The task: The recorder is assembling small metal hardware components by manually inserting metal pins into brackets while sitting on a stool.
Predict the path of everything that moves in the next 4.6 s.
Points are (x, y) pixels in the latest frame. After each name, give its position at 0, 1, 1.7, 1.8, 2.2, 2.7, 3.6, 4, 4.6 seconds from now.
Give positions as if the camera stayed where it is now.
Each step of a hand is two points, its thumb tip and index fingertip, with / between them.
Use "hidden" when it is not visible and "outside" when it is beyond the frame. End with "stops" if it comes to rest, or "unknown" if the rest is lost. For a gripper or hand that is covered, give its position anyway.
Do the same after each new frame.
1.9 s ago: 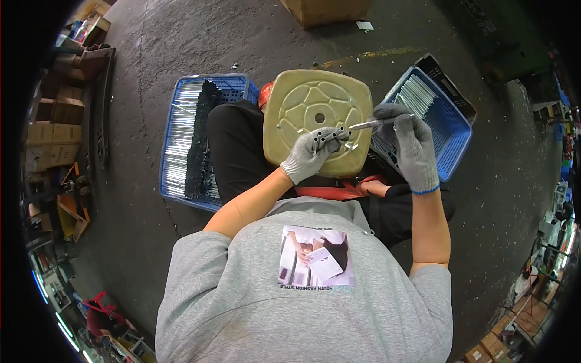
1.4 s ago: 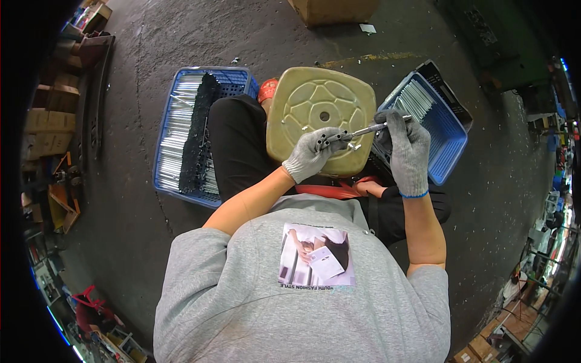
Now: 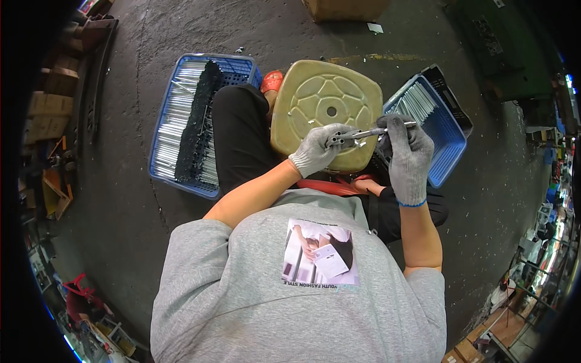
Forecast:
small bunch of metal tubes: (343, 139) (338, 138) (307, 120) (302, 129) (301, 146) (295, 152) (331, 139) (336, 136) (342, 134)
left hand: (341, 144)/(352, 133) (332, 146)/(346, 134) (326, 129)/(332, 127) (324, 135)/(329, 134) (324, 144)/(326, 146) (318, 150)/(321, 148) (328, 146)/(341, 140) (333, 145)/(343, 137) (337, 143)/(347, 134)
right hand: (392, 120)/(383, 120) (344, 146)/(341, 127) (406, 118)/(408, 119) (397, 119)/(398, 120) (392, 112)/(393, 115) (393, 114)/(395, 115) (400, 128)/(391, 125) (384, 128)/(381, 122) (377, 131)/(380, 122)

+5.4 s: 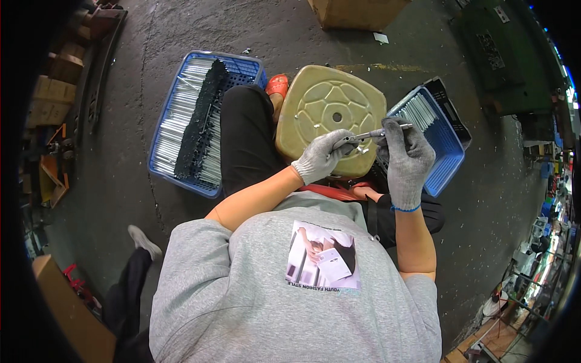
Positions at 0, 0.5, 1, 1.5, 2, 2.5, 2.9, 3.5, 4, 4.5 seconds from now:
small bunch of metal tubes: (349, 141) (349, 140) (347, 144) (348, 149) (351, 151) (351, 149) (359, 138) (389, 142) hidden hidden
single silver metal rod: (381, 132) (378, 139) (376, 135) (372, 148) (375, 148) (405, 161) (400, 171) (394, 180) hidden hidden
left hand: (347, 151)/(354, 140) (347, 151)/(353, 139) (343, 149)/(354, 140) (345, 156)/(355, 146) (340, 155)/(355, 144) (340, 154)/(355, 144) (341, 150)/(354, 144) (384, 152)/(391, 144) (373, 131)/(384, 129) (373, 136)/(381, 132)
right hand: (388, 126)/(387, 124) (380, 135)/(381, 129) (386, 129)/(384, 124) (366, 151)/(367, 141) (372, 149)/(373, 144) (420, 146)/(415, 136) (356, 153)/(353, 132) (388, 138)/(385, 137) (398, 144)/(401, 147) (385, 140)/(386, 142)

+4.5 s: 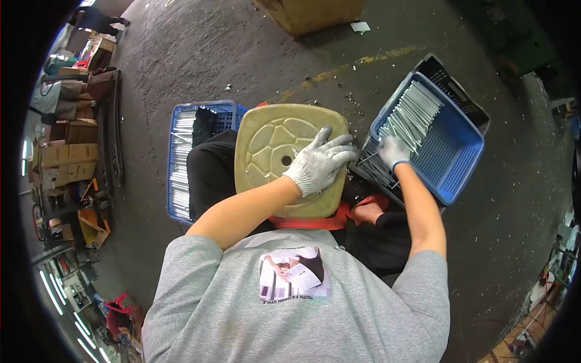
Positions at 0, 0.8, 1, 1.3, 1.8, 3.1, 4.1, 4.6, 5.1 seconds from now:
thick bundle of metal tubes: hidden hidden hidden hidden hidden (189, 175) (234, 159) (234, 163) (190, 151)
left hand: (341, 165)/(351, 156) (334, 172)/(346, 165) (342, 168)/(351, 162) (345, 170)/(354, 161) (346, 170)/(354, 162) (197, 171)/(197, 163) (242, 155)/(232, 170) (240, 162)/(241, 166) (196, 148)/(196, 145)
right hand: (382, 148)/(385, 150) (377, 169)/(376, 167) (376, 161)/(376, 158) (371, 170)/(380, 169) (376, 165)/(381, 167) (325, 131)/(323, 121) (351, 151)/(351, 143) (365, 150)/(365, 133) (324, 127)/(322, 117)

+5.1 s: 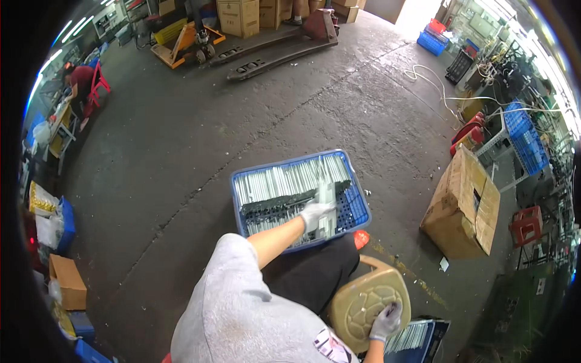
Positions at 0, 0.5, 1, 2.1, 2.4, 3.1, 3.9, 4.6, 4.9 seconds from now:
single silver metal rod: hidden hidden hidden (376, 344) (372, 347) (395, 359) (391, 359) outside (394, 360)
thick bundle of metal tubes: (326, 201) (416, 307) (384, 327) (381, 316) (380, 317) (369, 330) stops
left hand: (332, 209)/(332, 205) (403, 317)/(410, 310) (376, 330)/(382, 325) (376, 325)/(385, 325) (373, 327)/(381, 328) (364, 338)/(368, 336) (362, 339)/(366, 336) (361, 338)/(374, 332) (364, 338)/(368, 336)
right hand: (390, 309)/(396, 304) (396, 340)/(399, 333) (384, 337)/(396, 323) (373, 338)/(375, 337) (368, 344)/(372, 342) (401, 358)/(400, 356) (390, 360)/(395, 358) outside (398, 361)/(398, 360)

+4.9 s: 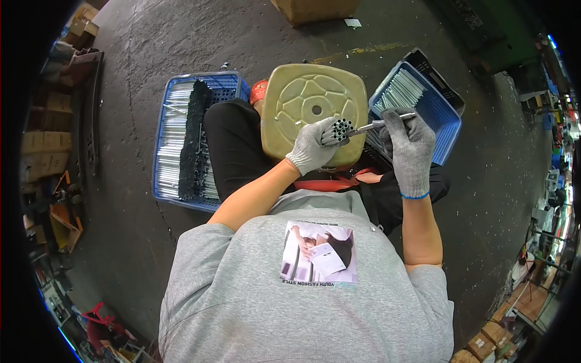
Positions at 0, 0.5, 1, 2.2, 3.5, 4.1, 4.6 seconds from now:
single silver metal rod: (382, 123) (374, 126) (396, 115) (410, 128) hidden (384, 112) (381, 119)
right hand: (387, 119)/(386, 118) (371, 127)/(377, 121) (399, 112)/(399, 110) (393, 125)/(394, 121) (394, 106)/(390, 107) (398, 97)/(384, 97) (369, 117)/(362, 114)

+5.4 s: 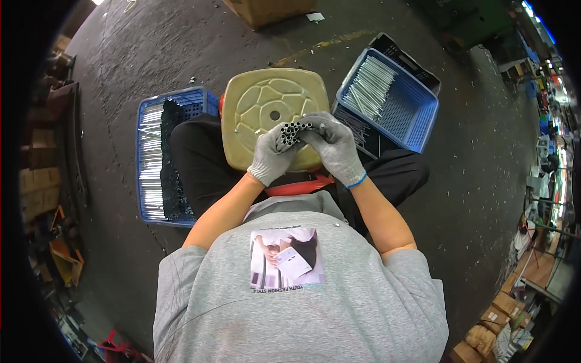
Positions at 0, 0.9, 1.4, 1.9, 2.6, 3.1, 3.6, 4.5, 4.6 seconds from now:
single silver metal rod: hidden hidden (332, 114) (332, 122) (327, 122) (325, 123) (324, 123) (326, 131) (320, 134)
thick bundle of metal tubes: (292, 134) (292, 141) (297, 140) (300, 142) stops
right hand: (304, 136)/(302, 123) (353, 96)/(342, 100) (330, 106)/(325, 108) (322, 120)/(322, 118) (321, 117)/(320, 118) (317, 128)/(317, 126) (314, 127)/(313, 124) (318, 133)/(316, 129) (315, 135)/(313, 132)

